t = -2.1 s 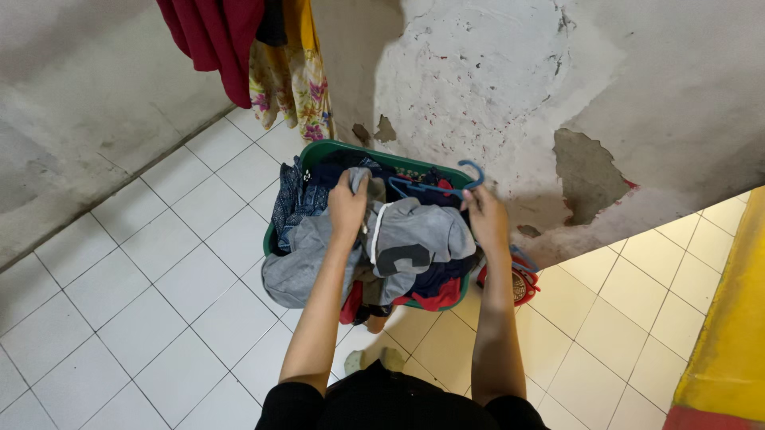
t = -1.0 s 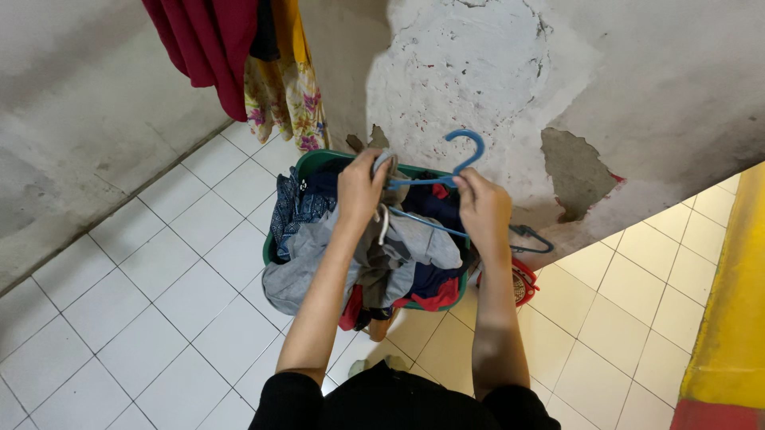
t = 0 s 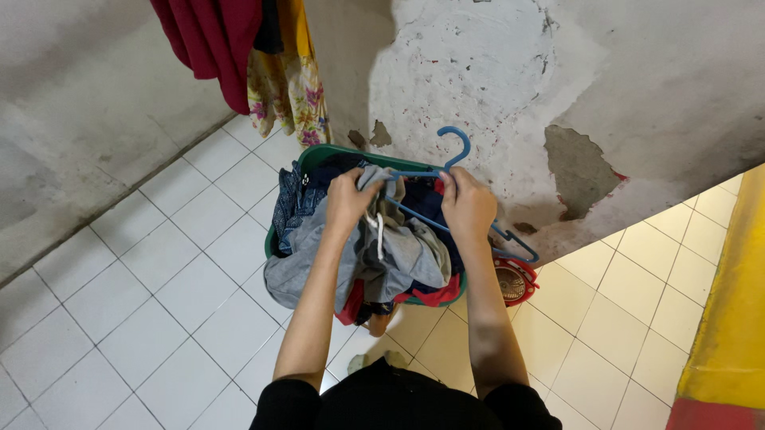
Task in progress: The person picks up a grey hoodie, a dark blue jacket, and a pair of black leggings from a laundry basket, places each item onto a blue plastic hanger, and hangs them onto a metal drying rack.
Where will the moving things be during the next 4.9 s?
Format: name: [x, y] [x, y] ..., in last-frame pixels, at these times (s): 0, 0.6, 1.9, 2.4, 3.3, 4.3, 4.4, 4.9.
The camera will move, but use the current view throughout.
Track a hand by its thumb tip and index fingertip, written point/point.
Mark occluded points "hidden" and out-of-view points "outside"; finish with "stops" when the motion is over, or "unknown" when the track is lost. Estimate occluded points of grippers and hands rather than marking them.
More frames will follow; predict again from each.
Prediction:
grey hoodie with number 16: [368, 245] [363, 241] [359, 243] [358, 228] [358, 245] [351, 243] [350, 244] [357, 240]
blue plastic hanger: [438, 188] [443, 191] [395, 186] [423, 180] [414, 184] [361, 166] [360, 167] [339, 172]
left hand: [381, 181]/[369, 173] [347, 170]/[340, 162] [386, 171]/[368, 152] [359, 193]/[317, 164] [377, 187]/[366, 184] [337, 186]/[333, 179] [334, 187]/[332, 181] [315, 195]/[309, 194]
right hand: [443, 172]/[450, 175] [448, 178]/[456, 180] [396, 179]/[400, 179] [410, 176]/[418, 176] [413, 181]/[416, 180] [422, 187]/[427, 185] [392, 199]/[397, 209] [432, 179]/[423, 175]

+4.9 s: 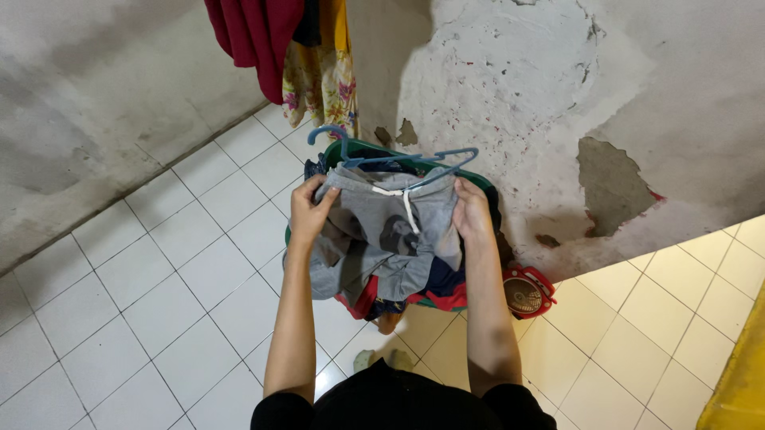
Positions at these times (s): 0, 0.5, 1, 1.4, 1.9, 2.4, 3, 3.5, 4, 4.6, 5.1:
grey hoodie with number 16: [377, 236] [375, 244] [379, 243] [384, 237] [393, 233] [392, 236] [387, 240] [379, 238] [384, 237] [384, 245] [390, 244]
blue plastic hanger: [365, 167] [370, 185] [368, 186] [367, 191] [370, 193] [374, 194] [372, 188] [356, 188] [340, 189] [336, 192] [358, 182]
left hand: [339, 189]/[333, 187] [343, 200]/[338, 196] [340, 202]/[335, 196] [337, 205]/[329, 198] [340, 208]/[336, 200] [357, 211]/[353, 202] [354, 207]/[349, 202] [435, 205]/[429, 194] [427, 222]/[416, 217] [429, 205]/[419, 196] [409, 200]/[410, 196]
right hand: [457, 181]/[449, 176] [444, 203]/[443, 201] [446, 212]/[451, 184] [473, 189]/[470, 180] [476, 174]/[479, 158] [461, 179]/[462, 160] [472, 179]/[479, 173] [468, 186]/[467, 181] [481, 180]/[484, 171] [439, 197]/[449, 175] [457, 194]/[464, 180]

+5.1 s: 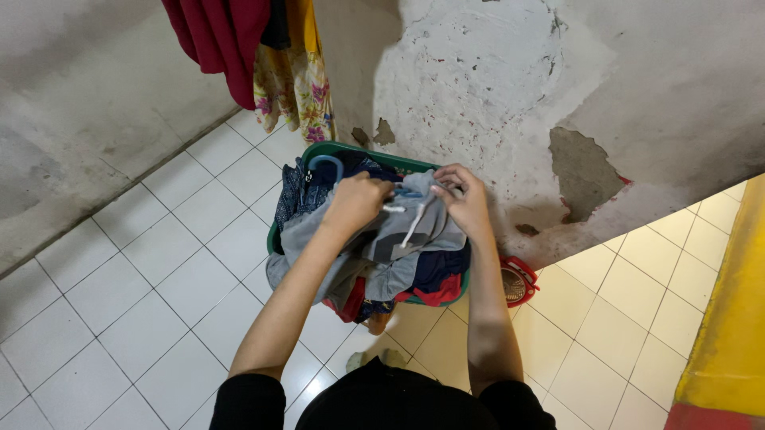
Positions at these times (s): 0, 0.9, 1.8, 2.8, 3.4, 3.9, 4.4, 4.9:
grey hoodie with number 16: [371, 242] [366, 237] [372, 231] [364, 227] [366, 225] [366, 222] [358, 206] [354, 204]
blue plastic hanger: [335, 183] [380, 175] [396, 160] [374, 149] [380, 139] [384, 148] [380, 108] [356, 97]
left hand: [387, 198]/[387, 194] [372, 179]/[365, 167] [393, 167]/[383, 160] [378, 149]/[373, 142] [380, 136]/[374, 131] [384, 143]/[378, 135] [370, 166]/[350, 152] [364, 176]/[336, 167]
right hand: [434, 190]/[440, 175] [435, 195]/[437, 186] [422, 176]/[437, 179] [398, 205]/[405, 199] [396, 196]/[400, 192] [456, 172]/[469, 148] [447, 159]/[451, 152] [445, 137]/[449, 132]

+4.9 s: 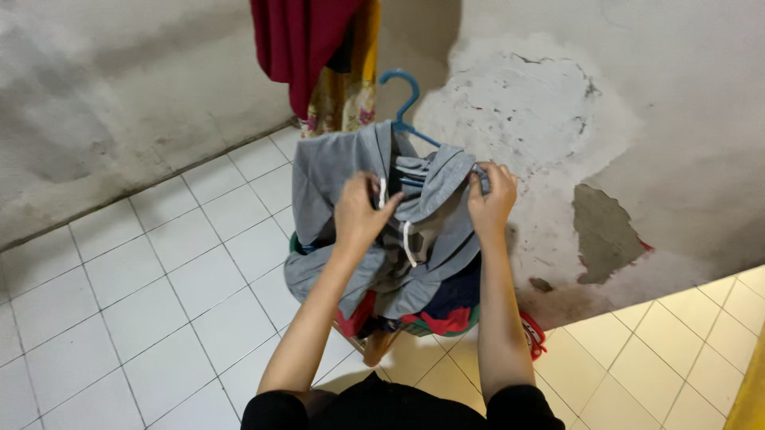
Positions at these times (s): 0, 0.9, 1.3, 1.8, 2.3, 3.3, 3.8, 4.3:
grey hoodie with number 16: [382, 221] [207, 250] [118, 235] [194, 162] [278, 66] outside outside outside
blue plastic hanger: [400, 129] [153, 120] [78, 76] outside outside outside outside outside
left hand: [396, 197]/[372, 186] [85, 170]/[70, 170] [1, 133]/outside [72, 38]/[55, 38] outside outside outside outside
right hand: [474, 175]/[477, 170] [278, 137]/[285, 133] [209, 123]/[189, 87] [238, 35]/[255, 18] outside outside outside outside

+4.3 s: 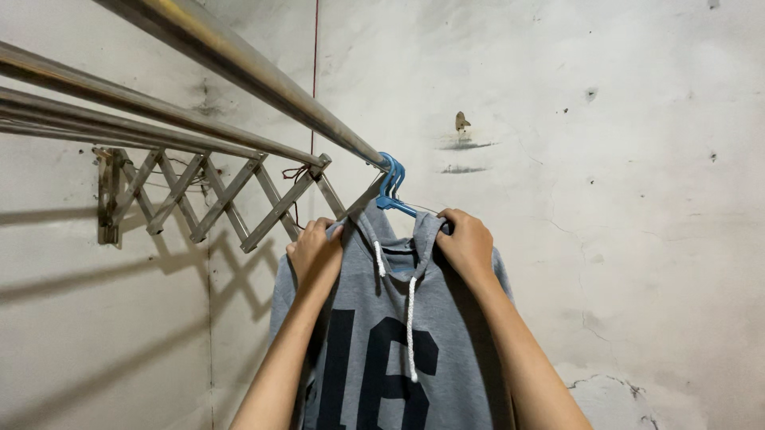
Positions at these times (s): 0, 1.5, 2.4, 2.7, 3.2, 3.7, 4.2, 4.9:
grey hoodie with number 16: [388, 328] [389, 337] [401, 351] [401, 349] [403, 353] [400, 357] [413, 363] [411, 366]
left hand: [340, 227]/[332, 226] [372, 214]/[362, 204] [365, 224]/[356, 226] [372, 227]/[366, 238] [379, 248]/[362, 267] [389, 266]/[382, 273] [342, 259]/[323, 250] [311, 270]/[312, 267]
right hand: [438, 229]/[439, 217] [438, 209]/[435, 200] [443, 226]/[447, 221] [437, 225]/[440, 222] [436, 231]/[458, 224] [414, 258]/[441, 260] [480, 245]/[498, 225] [501, 243]/[502, 239]

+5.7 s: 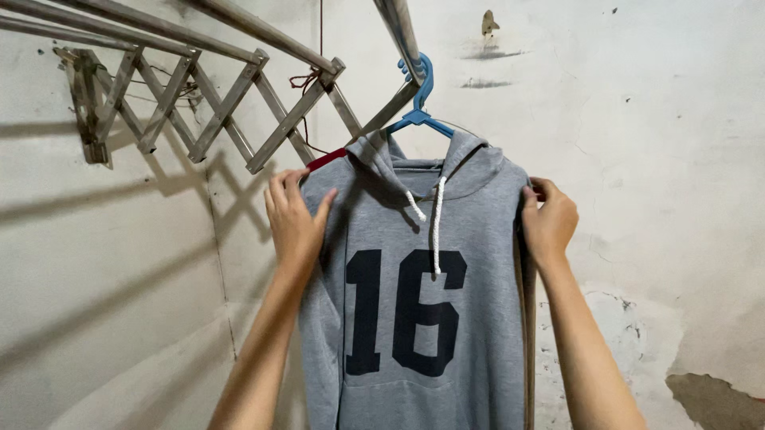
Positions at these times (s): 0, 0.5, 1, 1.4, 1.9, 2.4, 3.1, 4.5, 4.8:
grey hoodie with number 16: [412, 287] [405, 296] [357, 325] [357, 325] [357, 325] [357, 325] hidden hidden hidden
left hand: [336, 192]/[304, 171] [294, 267]/[275, 250] [338, 245]/[316, 208] [283, 274]/[263, 241] outside unknown
right hand: [526, 189]/[532, 185] [519, 242]/[533, 248] [408, 244]/[426, 209] [300, 275]/[311, 234] outside/[15, 378] unknown

